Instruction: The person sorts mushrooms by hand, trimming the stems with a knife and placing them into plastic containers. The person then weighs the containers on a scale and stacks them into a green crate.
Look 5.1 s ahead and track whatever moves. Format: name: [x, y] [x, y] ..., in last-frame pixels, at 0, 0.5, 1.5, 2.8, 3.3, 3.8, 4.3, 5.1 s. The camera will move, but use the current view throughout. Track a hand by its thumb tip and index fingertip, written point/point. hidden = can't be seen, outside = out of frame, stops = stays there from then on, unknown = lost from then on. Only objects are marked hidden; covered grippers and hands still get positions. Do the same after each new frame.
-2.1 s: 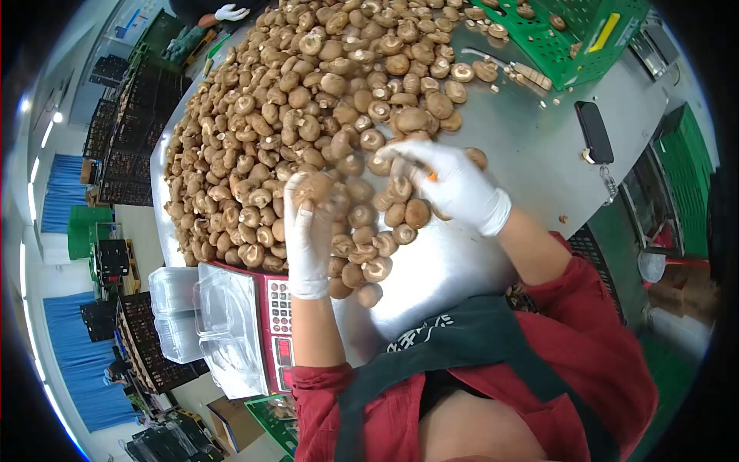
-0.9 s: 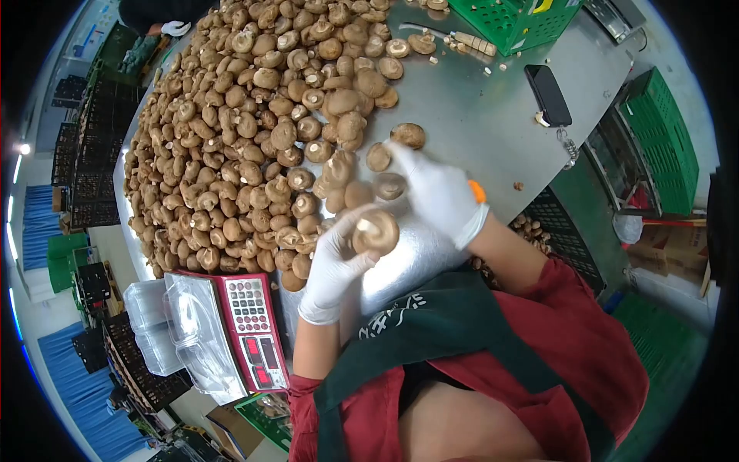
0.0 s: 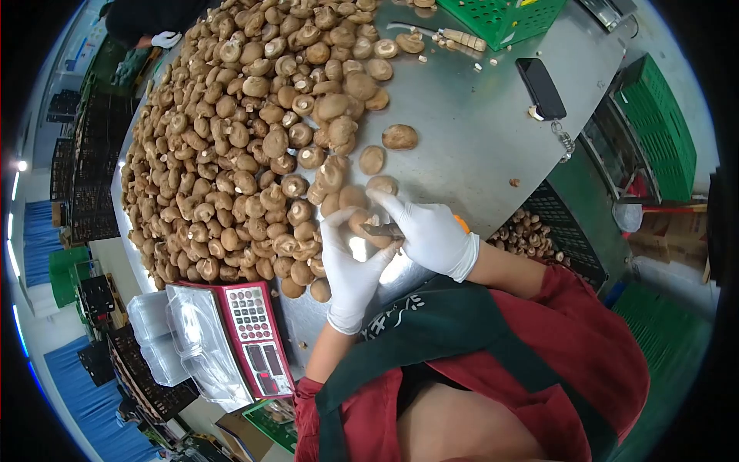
orange-handled knife: [413, 230] [413, 230] [348, 97] [546, 170] [441, 137] [462, 119] [413, 130] [423, 198]
large brown mushroom: [372, 228] [359, 227] [286, 203] [348, 201] [261, 246] [271, 269] [180, 379] [211, 355]
brown mushroom with short stem: hidden hidden [327, 105] [345, 159] [287, 267] [282, 292] [189, 385] [196, 355]
oval brown mushroom: [400, 137] [400, 137] [400, 137] [400, 137] [419, 144] hidden hidden hidden
round brown mushroom: hidden hidden hidden hidden hidden hidden [352, 105] [372, 203]
left hand: [399, 244]/[356, 213] [390, 245]/[338, 210] [302, 202]/[284, 177] [316, 167]/[348, 160] [298, 257]/[256, 232] [251, 280]/[264, 255] [183, 374]/[169, 375] [381, 215]/[362, 171]
right hand: [392, 232]/[374, 190] [400, 229]/[376, 189] [332, 104]/[318, 86] [522, 172]/[516, 156] [426, 150]/[420, 124] [440, 132]/[424, 99] [361, 104]/[366, 117] [393, 218]/[373, 187]

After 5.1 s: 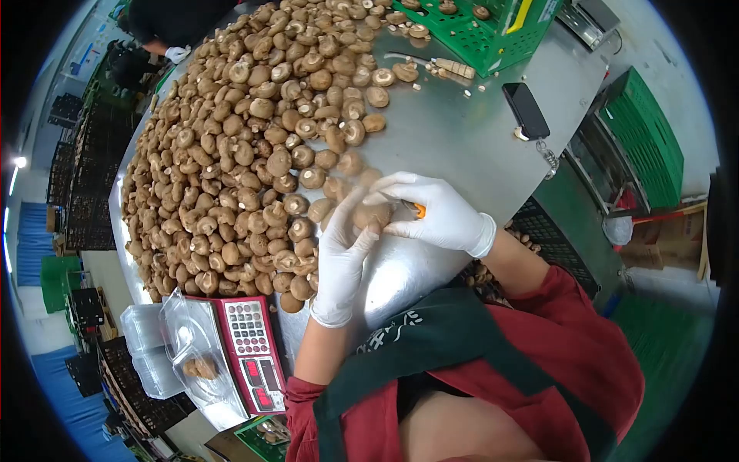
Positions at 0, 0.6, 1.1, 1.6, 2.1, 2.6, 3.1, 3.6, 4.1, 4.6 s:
orange-handled knife: [418, 210] [423, 197] [386, 128] [384, 98] [395, 138] [455, 148] [426, 143] [462, 202] [397, 271] [451, 213]
large brown mushroom: hidden hidden hidden hidden [342, 177] [362, 172] [344, 187] [370, 238] [287, 363] [191, 384]
small brown mushroom: hidden hidden hidden hidden [374, 147] [441, 149] [439, 145] stops
pale brown mushroom: hidden hidden hidden hidden hidden hidden [390, 155] [416, 200] [362, 250] [410, 202]
left hand: [381, 225]/[363, 187] [380, 231]/[364, 200] [309, 175]/[314, 182] [343, 169]/[338, 138] [340, 200]/[338, 173] [365, 190]/[365, 157] [348, 204]/[333, 174] [370, 270]/[348, 206] [300, 369]/[279, 322] [195, 389]/[178, 377]
right hand: [391, 230]/[373, 201] [399, 198]/[397, 187] [362, 139]/[351, 121] [370, 105]/[363, 85] [380, 148]/[375, 128] [442, 150]/[433, 130] [402, 150]/[400, 142] [425, 200]/[419, 182] [368, 264]/[358, 246] [431, 207]/[428, 192]

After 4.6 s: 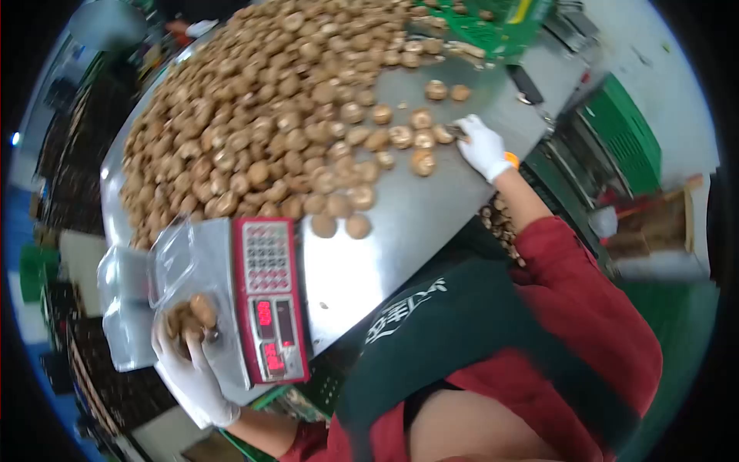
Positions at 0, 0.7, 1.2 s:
orange-handled knife: [479, 143] [497, 144] [510, 125]
large brown mushroom: [181, 323] [214, 303] [231, 278]
left hand: [185, 333]/[163, 315] [221, 294]/[200, 273] [421, 121]/[429, 98]
right hand: [462, 137]/[459, 125] [479, 131]/[478, 125] [489, 120]/[489, 109]

